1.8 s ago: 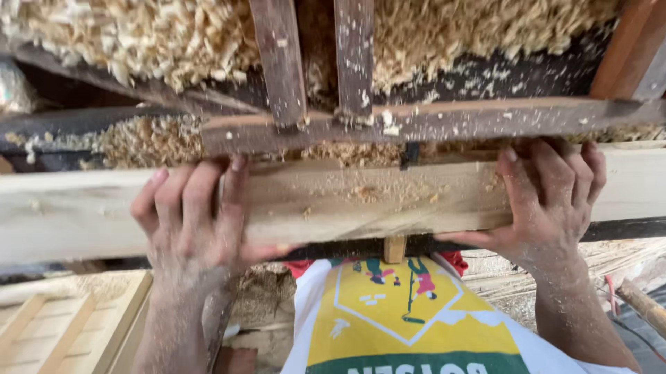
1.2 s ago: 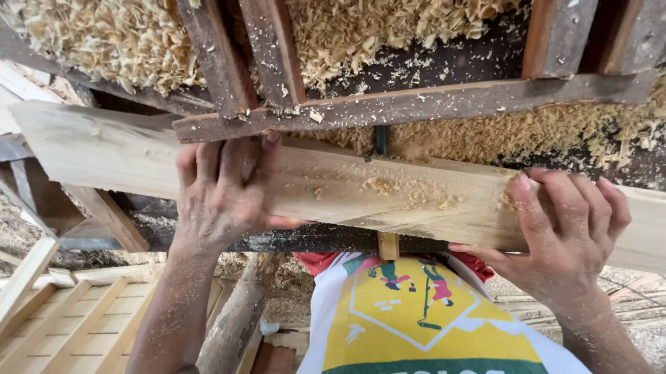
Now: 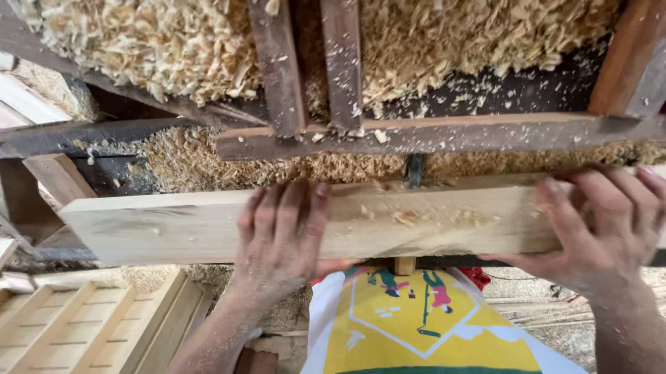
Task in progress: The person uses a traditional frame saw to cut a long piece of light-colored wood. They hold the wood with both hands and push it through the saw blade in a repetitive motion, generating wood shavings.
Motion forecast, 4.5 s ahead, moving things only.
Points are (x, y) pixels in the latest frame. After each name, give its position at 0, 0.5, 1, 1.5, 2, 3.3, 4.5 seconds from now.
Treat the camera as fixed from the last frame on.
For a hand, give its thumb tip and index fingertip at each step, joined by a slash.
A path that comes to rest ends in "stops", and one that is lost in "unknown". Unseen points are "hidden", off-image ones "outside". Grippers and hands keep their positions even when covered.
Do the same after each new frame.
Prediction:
long light-colored wooden plank: (385, 219) (389, 215) (413, 228) (435, 359) (407, 314) (424, 231) (423, 219)
left hand: (360, 261)/(319, 181) (372, 230)/(336, 162) (350, 267)/(307, 188) (343, 348)/(322, 333) (162, 282)/(129, 260) (374, 267)/(310, 208) (370, 251)/(310, 188)
right hand: (490, 251)/(547, 181) (508, 242)/(556, 170) (473, 264)/(534, 201) (462, 358)/(513, 315) (496, 326)/(563, 310) (448, 264)/(513, 203) (451, 250)/(522, 191)

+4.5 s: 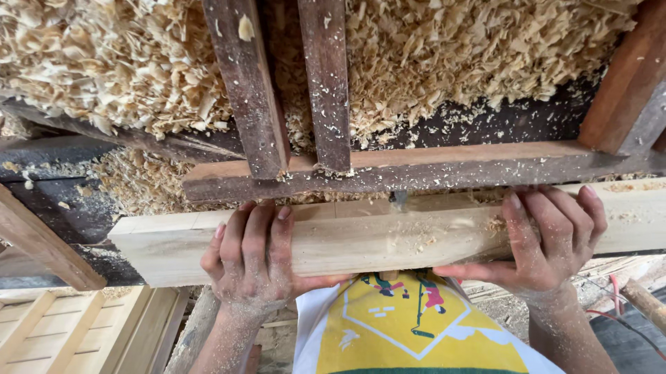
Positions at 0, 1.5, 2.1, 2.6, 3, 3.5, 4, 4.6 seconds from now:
long light-colored wooden plank: (406, 237) (403, 254) (401, 246) (419, 231) (418, 256) (411, 253) (404, 248) (428, 227)
left hand: (351, 272)/(281, 208) (356, 289)/(288, 231) (355, 277)/(286, 216) (366, 268)/(289, 209) (368, 291)/(302, 234) (368, 282)/(303, 227) (366, 275)/(307, 219) (385, 281)/(301, 228)
right hand: (436, 266)/(509, 205) (444, 285)/(511, 224) (448, 278)/(517, 212) (454, 266)/(539, 200) (460, 287)/(526, 226) (458, 286)/(531, 221) (462, 277)/(538, 217) (491, 248)/(560, 180)

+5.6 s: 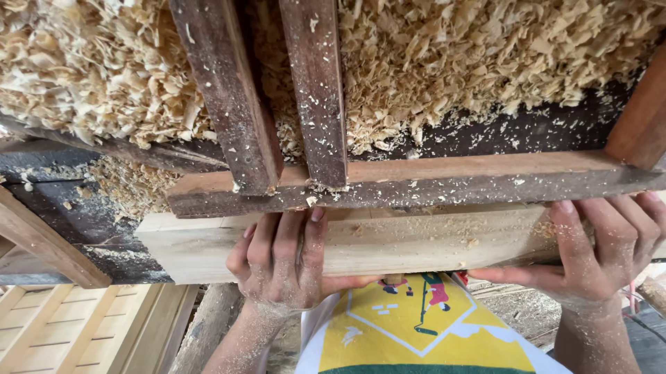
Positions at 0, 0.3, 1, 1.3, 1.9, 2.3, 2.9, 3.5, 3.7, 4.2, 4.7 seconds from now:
long light-colored wooden plank: (411, 241) (413, 241) (441, 244) (426, 243) (421, 242) (433, 227) (430, 256) (414, 248) (416, 249) (423, 241) (427, 252)
left hand: (375, 274)/(313, 210) (373, 268)/(311, 209) (395, 287)/(330, 220) (394, 282)/(327, 217) (388, 275)/(327, 208) (405, 267)/(323, 207) (355, 288)/(281, 234) (353, 278)/(287, 226) (351, 276)/(287, 225) (366, 289)/(283, 238) (359, 296)/(295, 235)
right hand: (474, 271)/(554, 202) (482, 266)/(565, 211) (482, 279)/(566, 211) (486, 268)/(567, 207) (487, 267)/(571, 200) (517, 247)/(582, 178) (502, 266)/(576, 197) (512, 259)/(592, 208) (512, 250)/(595, 192) (538, 240)/(599, 163) (505, 268)/(592, 210)

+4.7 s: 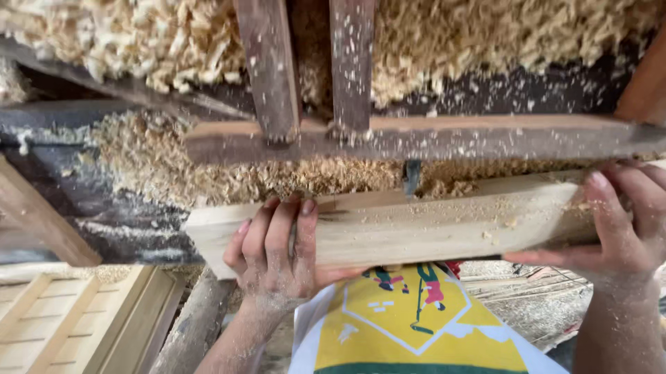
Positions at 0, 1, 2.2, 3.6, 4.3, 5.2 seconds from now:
long light-colored wooden plank: (432, 224) (427, 227) (447, 220) (420, 211) (442, 212) (416, 197)
left hand: (363, 267)/(301, 202) (354, 248)/(296, 188) (347, 274)/(280, 210) (327, 244)/(262, 161) (349, 239)/(299, 149) (341, 245)/(294, 159)
right hand: (507, 248)/(594, 183) (496, 248)/(586, 203) (490, 249)/(582, 159) (456, 246)/(525, 165) (485, 256)/(547, 187) (473, 226)/(517, 147)

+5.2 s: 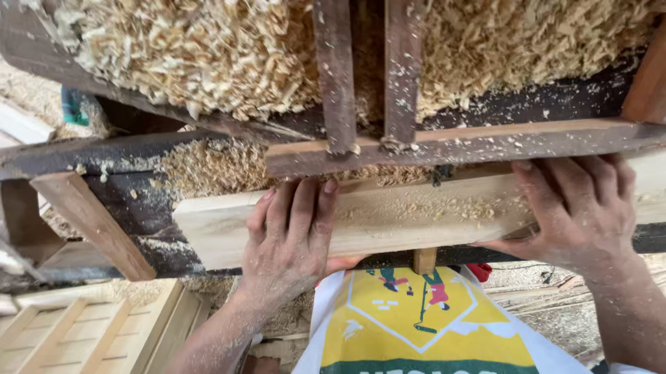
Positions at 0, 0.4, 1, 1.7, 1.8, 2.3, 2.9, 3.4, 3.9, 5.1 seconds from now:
long light-colored wooden plank: (432, 213) (429, 228) (453, 310) (500, 273) (485, 263) (471, 242) (477, 236) stops
left hand: (364, 258)/(324, 182) (392, 285)/(362, 217) (359, 337)/(333, 263) (396, 303)/(332, 256) (404, 310)/(336, 257) (400, 280)/(353, 222) (404, 270)/(353, 216) (405, 272)/(354, 212) (406, 271)/(352, 217) (409, 275)/(360, 220)
right hand: (483, 238)/(521, 166) (502, 252)/(556, 188) (490, 327)/(534, 280) (488, 283)/(571, 230) (462, 306)/(521, 230) (459, 277)/(518, 215) (461, 270)/(526, 211) (461, 270)/(526, 204) (462, 270)/(530, 204) (467, 277)/(526, 208)

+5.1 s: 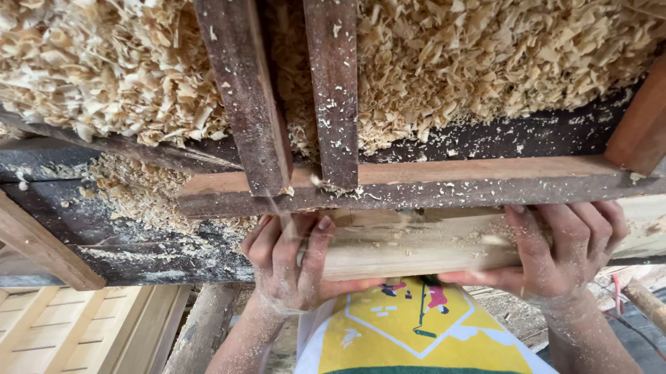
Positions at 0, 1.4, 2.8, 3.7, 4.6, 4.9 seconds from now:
long light-colored wooden plank: (458, 240) (459, 259) (463, 220) (461, 254) (469, 228) (471, 260)
left hand: (381, 277)/(325, 220) (388, 291)/(335, 232) (392, 273)/(332, 216) (400, 292)/(346, 230) (414, 274)/(342, 222) (407, 305)/(355, 248)
right hand: (444, 279)/(509, 207) (445, 288)/(515, 226) (454, 262)/(543, 188) (465, 287)/(533, 214) (497, 250)/(557, 177) (463, 295)/(535, 226)

